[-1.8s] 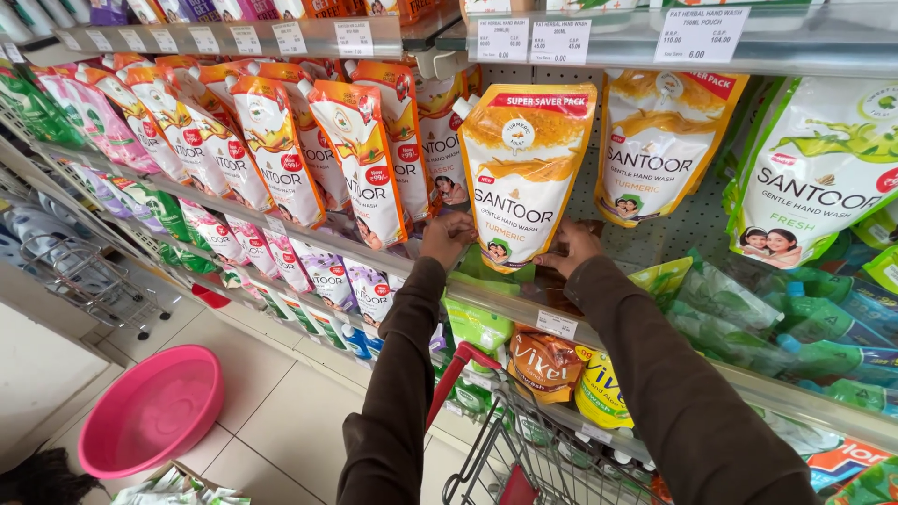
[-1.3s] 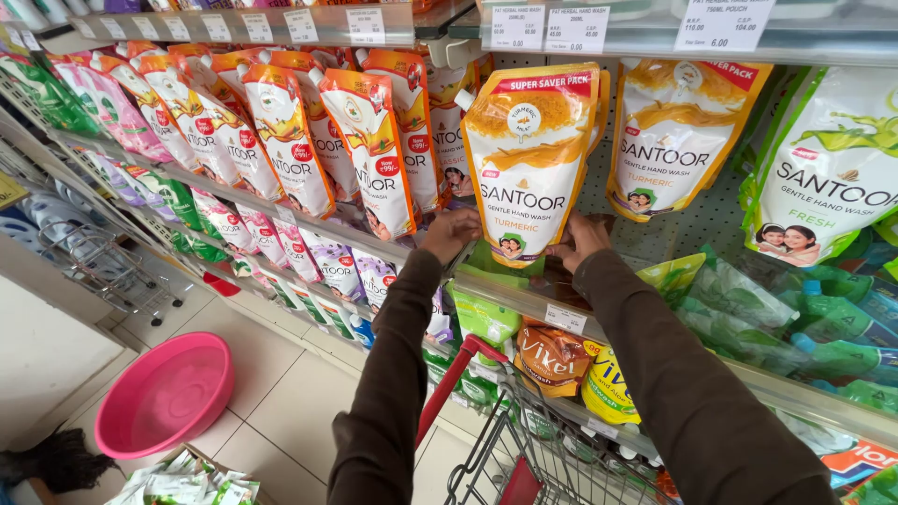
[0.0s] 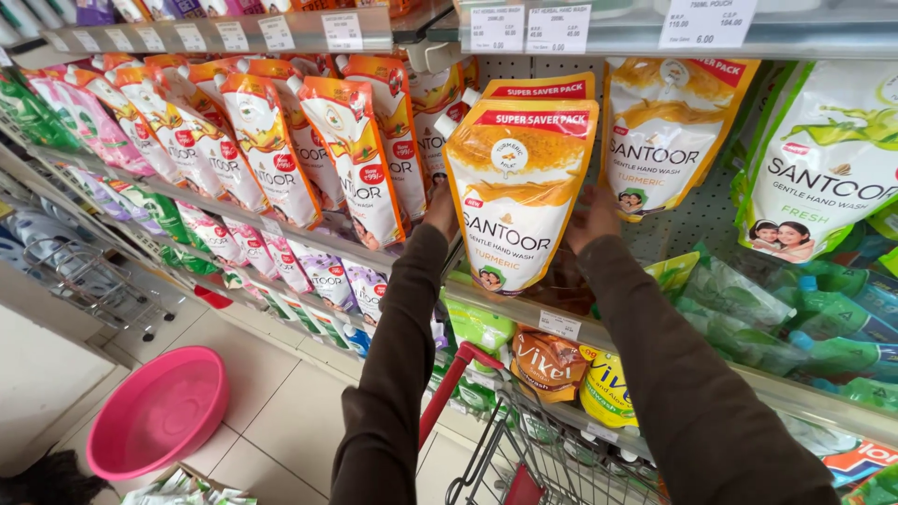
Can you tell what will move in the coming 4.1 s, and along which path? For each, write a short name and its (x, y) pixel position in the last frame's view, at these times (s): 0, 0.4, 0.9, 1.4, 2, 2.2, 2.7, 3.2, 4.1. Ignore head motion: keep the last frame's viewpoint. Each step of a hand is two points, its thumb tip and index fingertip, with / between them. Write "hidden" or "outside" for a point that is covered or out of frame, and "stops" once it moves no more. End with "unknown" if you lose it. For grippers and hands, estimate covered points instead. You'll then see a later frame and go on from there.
orange Santoor turmeric hand wash pouch: (514, 196) (505, 212) (503, 193) (501, 187) (497, 187) (494, 188) (492, 171) hidden hidden
orange Santoor turmeric hand wash pouch: (544, 90) (531, 118) hidden hidden (576, 145) (568, 147) hidden hidden hidden
left hand: (459, 180)/(469, 173) (471, 195)/(475, 181) (442, 185)/(457, 183) (468, 241)/(457, 225) (420, 177)/(454, 169) (428, 174)/(457, 170) (423, 253)/(420, 242) outside/(571, 476) outside
right hand: (595, 185)/(582, 185) (543, 226)/(553, 206) (558, 249)/(561, 199) (509, 271)/(517, 251) (538, 228)/(559, 189) (528, 223)/(547, 188) (572, 255)/(587, 221) outside outside

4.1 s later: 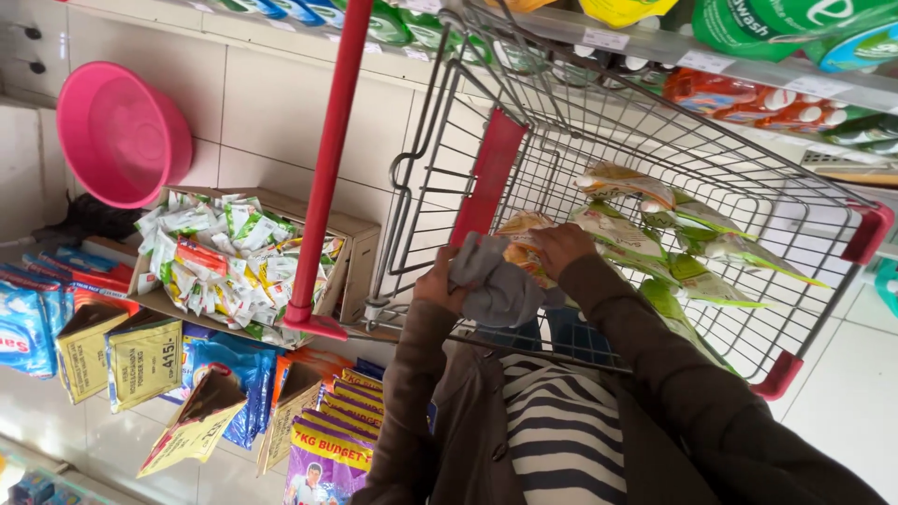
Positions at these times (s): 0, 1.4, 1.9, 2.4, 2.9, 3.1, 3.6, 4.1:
orange Santoor turmeric hand wash pouch: (526, 241) (617, 195) (639, 281) (672, 288) (685, 286) (704, 251) (810, 176) (778, 261)
grey dotted cloth: (495, 283) (652, 293) (626, 188) (588, 244) (551, 268) (560, 249) (741, 263) (625, 292)
left hand: (475, 281)/(461, 251) (672, 324)/(688, 281) (595, 199)/(608, 172) (575, 243)/(584, 240) (573, 263)/(599, 266) (566, 252)/(578, 249) (754, 357)/(777, 290) (653, 371)/(673, 365)
right hand: (542, 250)/(531, 230) (681, 273)/(661, 235) (697, 300)/(673, 258) (789, 302)/(742, 255) (783, 372)/(776, 293) (741, 308)/(720, 286) (821, 292)/(760, 219) outside/(824, 215)

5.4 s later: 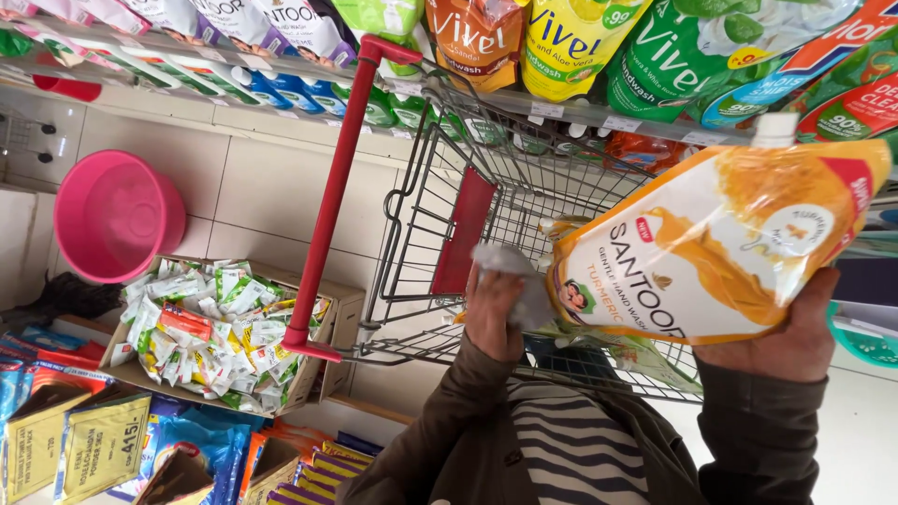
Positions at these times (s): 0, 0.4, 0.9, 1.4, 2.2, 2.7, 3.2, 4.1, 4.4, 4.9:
orange Santoor turmeric hand wash pouch: (709, 250) (693, 271) (709, 284) (715, 307) (735, 313) (708, 321) (690, 327) (725, 363) (743, 381) (764, 401)
grey dotted cloth: (514, 281) (595, 242) (542, 268) (564, 287) (606, 283) (586, 269) (568, 260) (577, 248) (602, 260) (659, 319)
left hand: (518, 306)/(520, 286) (595, 274)/(588, 226) (530, 272)/(563, 266) (539, 284)/(571, 277) (569, 265)/(631, 268) (547, 270)/(608, 286) (569, 280)/(587, 265) (591, 295)/(572, 255) (624, 339)/(624, 292) (672, 403)/(685, 347)
right hand: (837, 271)/(768, 191) (790, 282)/(711, 220) (844, 281)/(779, 215) (875, 318)/(775, 253) (895, 323)/(826, 242) unknown

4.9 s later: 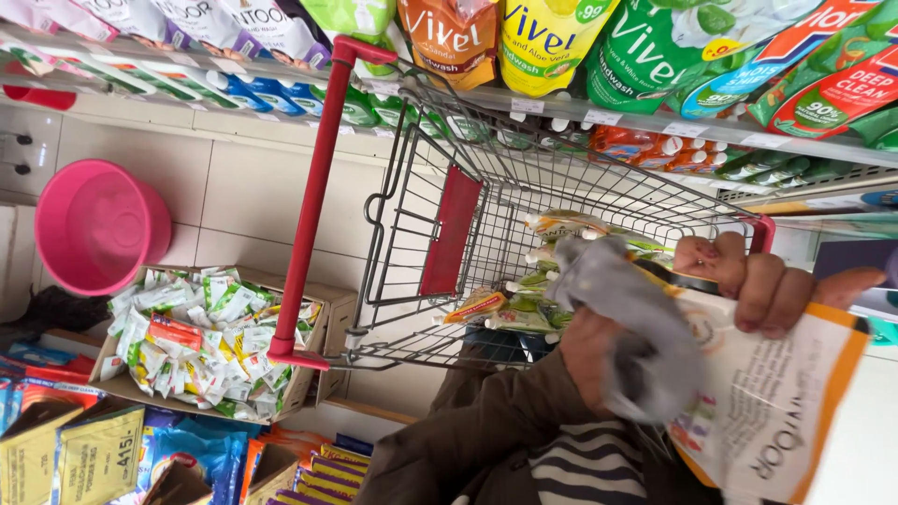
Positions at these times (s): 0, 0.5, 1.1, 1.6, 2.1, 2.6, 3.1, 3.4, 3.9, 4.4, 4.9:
orange Santoor turmeric hand wash pouch: (751, 386) (738, 383) (729, 332) (722, 274) (692, 282) (654, 286) (636, 277) (606, 289) (583, 286) (635, 81) outside
grey dotted cloth: (631, 325) (609, 228) (599, 268) (659, 312) (594, 327) (538, 273) (518, 286) stops
left hand: (660, 391)/(671, 335) (600, 252)/(612, 257) (609, 286)/(620, 281) (635, 335)/(646, 344) (589, 344)/(581, 324) (600, 352)/(583, 263) (598, 354)/(607, 323) (583, 348)/(584, 313) (566, 322)/(549, 274) (564, 193)/(536, 121) outside
right hand: (860, 274)/(776, 334) (862, 260)/(780, 329) (875, 254)/(784, 303) (843, 247)/(787, 273) (820, 254)/(790, 281) (785, 248)/(732, 275) (738, 235)/(696, 211) (593, 351)/(603, 309) (580, 345)/(589, 299) (583, 227)/(625, 116) outside

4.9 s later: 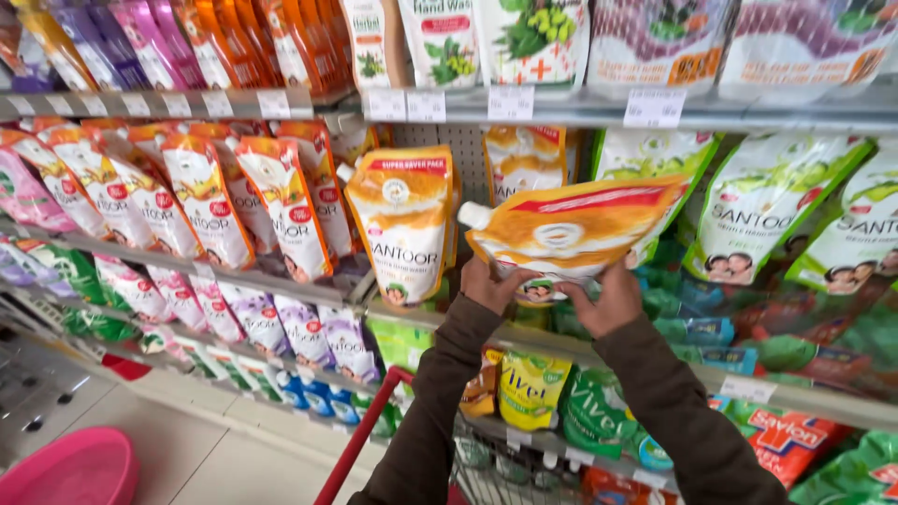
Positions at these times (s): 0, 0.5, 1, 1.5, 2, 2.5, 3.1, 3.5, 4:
orange Santoor turmeric hand wash pouch: (568, 236) (538, 206) (530, 201) (525, 201) hidden hidden hidden hidden hidden
left hand: (533, 274)/(512, 242) (517, 208)/(496, 191) (532, 237)/(490, 208) (521, 312)/(497, 271) outside outside outside outside outside
right hand: (557, 286)/(591, 241) (530, 259)/(564, 220) (529, 255)/(564, 226) (558, 308)/(577, 288) outside outside outside outside outside

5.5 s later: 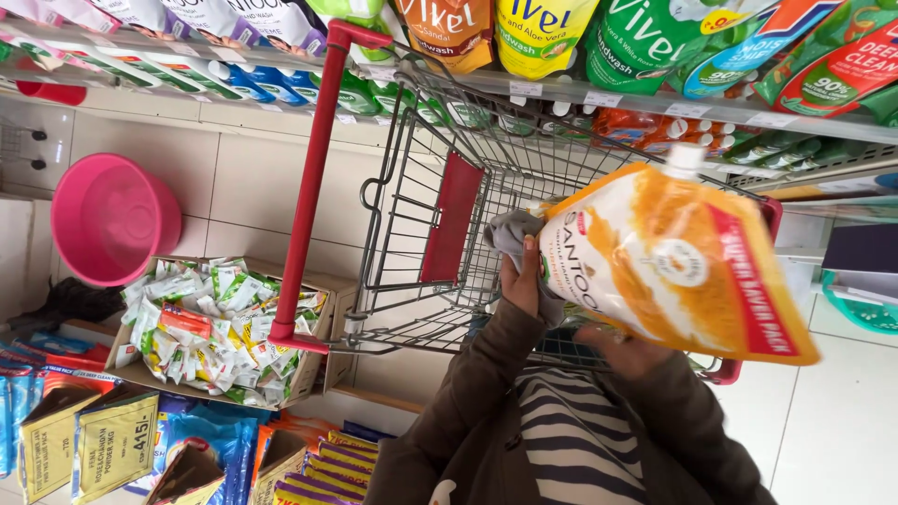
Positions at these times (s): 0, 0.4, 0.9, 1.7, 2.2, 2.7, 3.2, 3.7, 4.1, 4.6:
orange Santoor turmeric hand wash pouch: (666, 264) (695, 224) (702, 237) (698, 235) (693, 234) (709, 240) (701, 233) (706, 229) (702, 235) (761, 227)
grey dotted cloth: (515, 238) (503, 254) (503, 216) (519, 258) (501, 216) (527, 214) (560, 242) (583, 255) (539, 227) (642, 242)
left hand: (528, 240)/(539, 230) (489, 242)/(516, 212) (572, 271)/(546, 224) (558, 266)/(536, 235) (551, 268)/(541, 238) (570, 286)/(558, 255) (600, 294)/(600, 268) (626, 323)/(629, 298) (569, 285)/(570, 258) (657, 339)/(656, 317)
right hand: (587, 330)/(613, 276) (684, 268)/(659, 219) (748, 271)/(694, 206) (735, 269)/(684, 211) (721, 269)/(669, 212) (723, 269)/(673, 213) (713, 262)/(659, 211) (702, 266)/(642, 234) (745, 277)/(667, 202) (760, 286)/(707, 232)

